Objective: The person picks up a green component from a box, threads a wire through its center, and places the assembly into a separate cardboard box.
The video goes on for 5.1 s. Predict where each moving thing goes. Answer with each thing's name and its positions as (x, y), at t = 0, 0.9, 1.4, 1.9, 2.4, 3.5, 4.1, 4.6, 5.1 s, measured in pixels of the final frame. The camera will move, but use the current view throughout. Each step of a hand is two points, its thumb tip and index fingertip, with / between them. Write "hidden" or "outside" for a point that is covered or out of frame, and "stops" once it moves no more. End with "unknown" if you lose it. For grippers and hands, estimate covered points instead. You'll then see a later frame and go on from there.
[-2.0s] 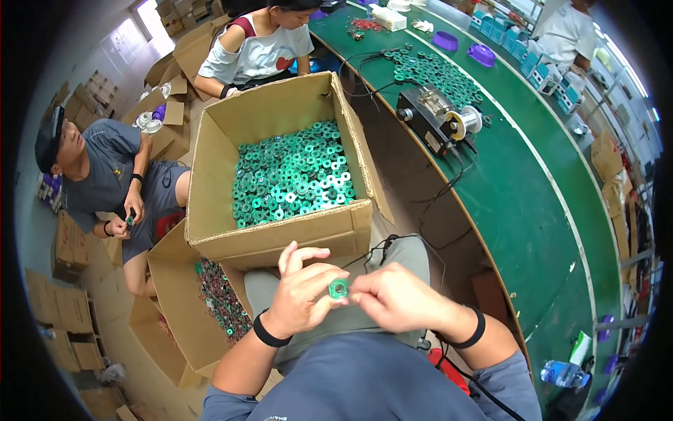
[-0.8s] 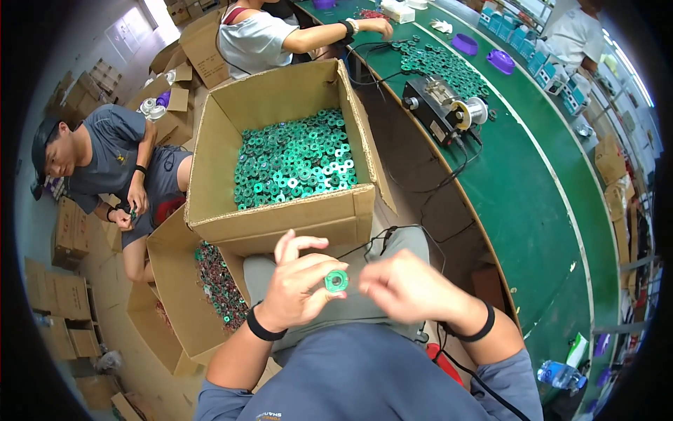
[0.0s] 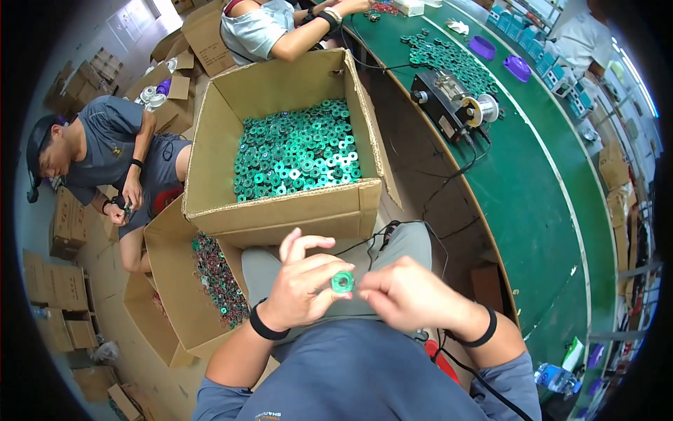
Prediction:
green ring-shaped component: (342, 282) (337, 279) (323, 281) (252, 341) (239, 347) hidden hidden hidden hidden
thin red and black wire: (356, 287) (355, 275) (344, 262) (273, 285) hidden hidden hidden hidden hidden
left hand: (350, 296)/(349, 271) (344, 289)/(339, 266) (323, 289)/(321, 269) (263, 346)/(251, 324) (247, 351)/(237, 336) (294, 151)/(288, 150) (283, 108)/(275, 98) (97, 321)/(91, 301) (214, 303)/(211, 303)
right hand: (376, 280)/(375, 284) (368, 291)/(370, 295) (356, 288)/(357, 290) (265, 279)/(268, 286) (180, 298)/(183, 286) (469, 196)/(472, 175) (484, 199)/(493, 182) (482, 190)/(489, 174) (388, 174)/(391, 138)

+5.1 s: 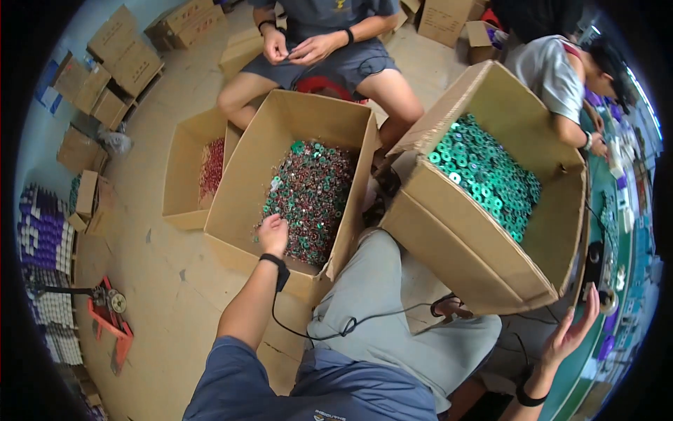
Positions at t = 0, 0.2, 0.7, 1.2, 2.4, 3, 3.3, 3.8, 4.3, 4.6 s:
green ring-shaped component: hidden hidden hidden hidden (258, 180) (385, 271) (456, 297) (496, 323) (492, 327) (499, 318)
thin red and black wire: hidden hidden hidden hidden hidden hidden (460, 304) (495, 330) (500, 338) (508, 331)
left hand: (282, 219)/(277, 215) (307, 223)/(299, 221) (341, 245)/(336, 242) (336, 222)/(334, 217) (260, 188)/(254, 182) (383, 252)/(383, 242) (441, 308)/(457, 282) (482, 325)/(493, 307) (483, 341)/(498, 323) (492, 335)/(505, 319)
right hand: (574, 307)/(592, 288) (556, 259)/(573, 235) (541, 249)/(555, 235) (534, 220)/(543, 211) (530, 274)/(538, 255) (396, 292)/(399, 283) (479, 304)/(467, 311) (511, 340)/(501, 340) (514, 346)/(506, 342) (520, 344)/(512, 341)

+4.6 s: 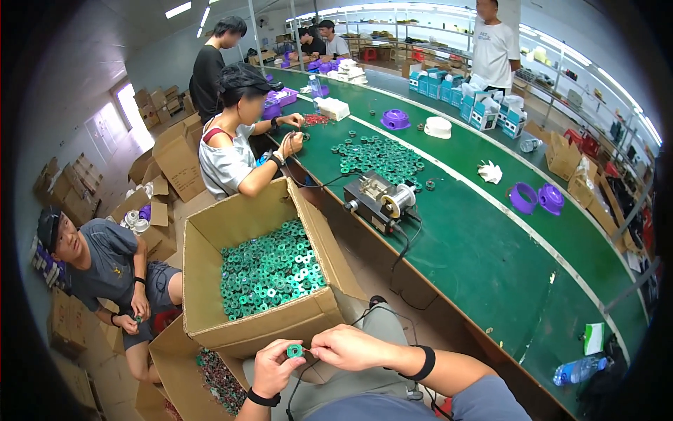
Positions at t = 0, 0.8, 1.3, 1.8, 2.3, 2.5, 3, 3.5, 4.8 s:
green ring-shaped component: (294, 352) (304, 355) (298, 360) (302, 356) (306, 359) (307, 359) (299, 353) (255, 303) hidden
thin red and black wire: (307, 350) (316, 360) (311, 356) (315, 359) (319, 355) (320, 354) (313, 355) (282, 287) hidden
left hand: (307, 361)/(302, 346) (314, 364)/(306, 348) (307, 368)/(300, 351) (314, 366)/(304, 348) (316, 366)/(307, 350) (315, 366)/(305, 350) (311, 362)/(300, 344) (263, 309)/(254, 297) (254, 296)/(247, 286)
right hand: (315, 351)/(318, 351) (324, 356)/(328, 360) (319, 356)/(325, 362) (327, 357)/(328, 361) (327, 363)/(327, 365) (331, 358)/(332, 361) (331, 359)/(330, 355) (511, 149)/(506, 143) (469, 138)/(471, 135)

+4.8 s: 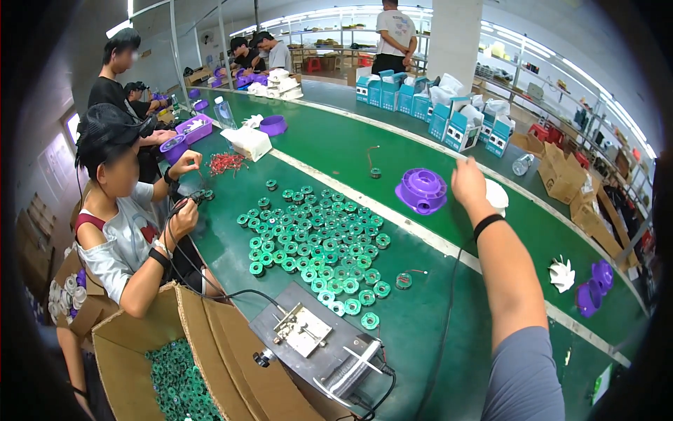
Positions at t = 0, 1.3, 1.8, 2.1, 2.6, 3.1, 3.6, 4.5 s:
green ring component with wire: (375, 172) (274, 205) (283, 209) (283, 209) (283, 209) (283, 209) hidden hidden
green ring component with wire: (404, 281) (404, 281) (404, 281) (404, 281) (404, 284) (387, 188) (213, 251) (194, 311)
right hand: (454, 174)/(456, 169) (293, 205)/(277, 203) (355, 153)/(343, 130) unknown

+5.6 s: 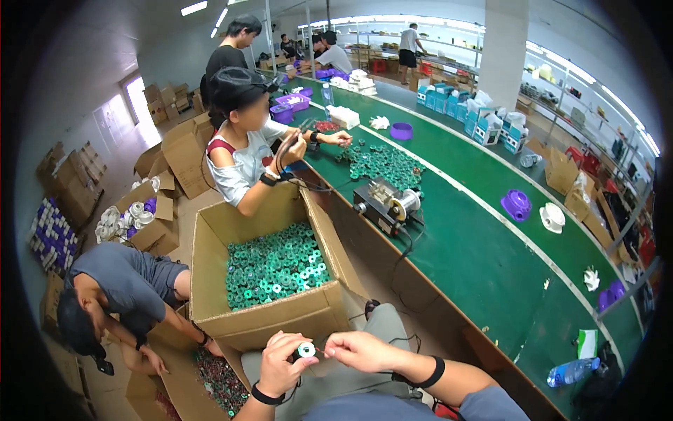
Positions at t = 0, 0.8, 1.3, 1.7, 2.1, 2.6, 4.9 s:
thin red and black wire: (321, 350) (319, 347) (315, 348) (316, 345) (318, 345) (321, 362) (325, 364)

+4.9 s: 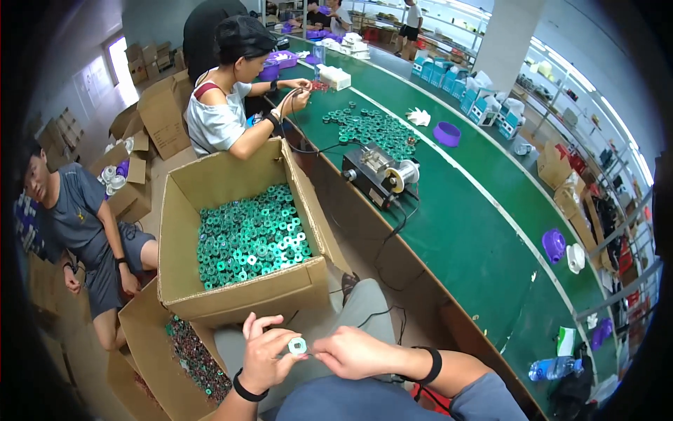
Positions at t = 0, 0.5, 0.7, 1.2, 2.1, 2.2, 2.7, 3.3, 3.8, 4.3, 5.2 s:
green ring-shaped component: (298, 345) (304, 349) (304, 348) (302, 350) (226, 391) (242, 395) (240, 402) (190, 281) (241, 220) hidden hidden
thin red and black wire: (311, 352) (315, 352) (319, 348) (316, 349) (263, 347) (252, 353) hidden hidden hidden hidden hidden
left hand: (310, 356)/(301, 340) (315, 360)/(305, 343) (315, 360)/(305, 343) (313, 363)/(303, 346) (234, 395)/(225, 382) (250, 400)/(241, 386) (247, 404)/(239, 392) (198, 291)/(197, 271) (242, 226)/(238, 221) (237, 230)/(231, 222) unknown
right hand: (324, 352)/(323, 352) (327, 349)/(328, 351) (330, 349)/(331, 352) (329, 353)/(330, 355) (266, 345)/(272, 344) (249, 354)/(255, 351) (172, 360)/(161, 345) (373, 291)/(365, 277) (442, 265)/(453, 243) (427, 269)/(442, 246) (425, 259)/(441, 239)

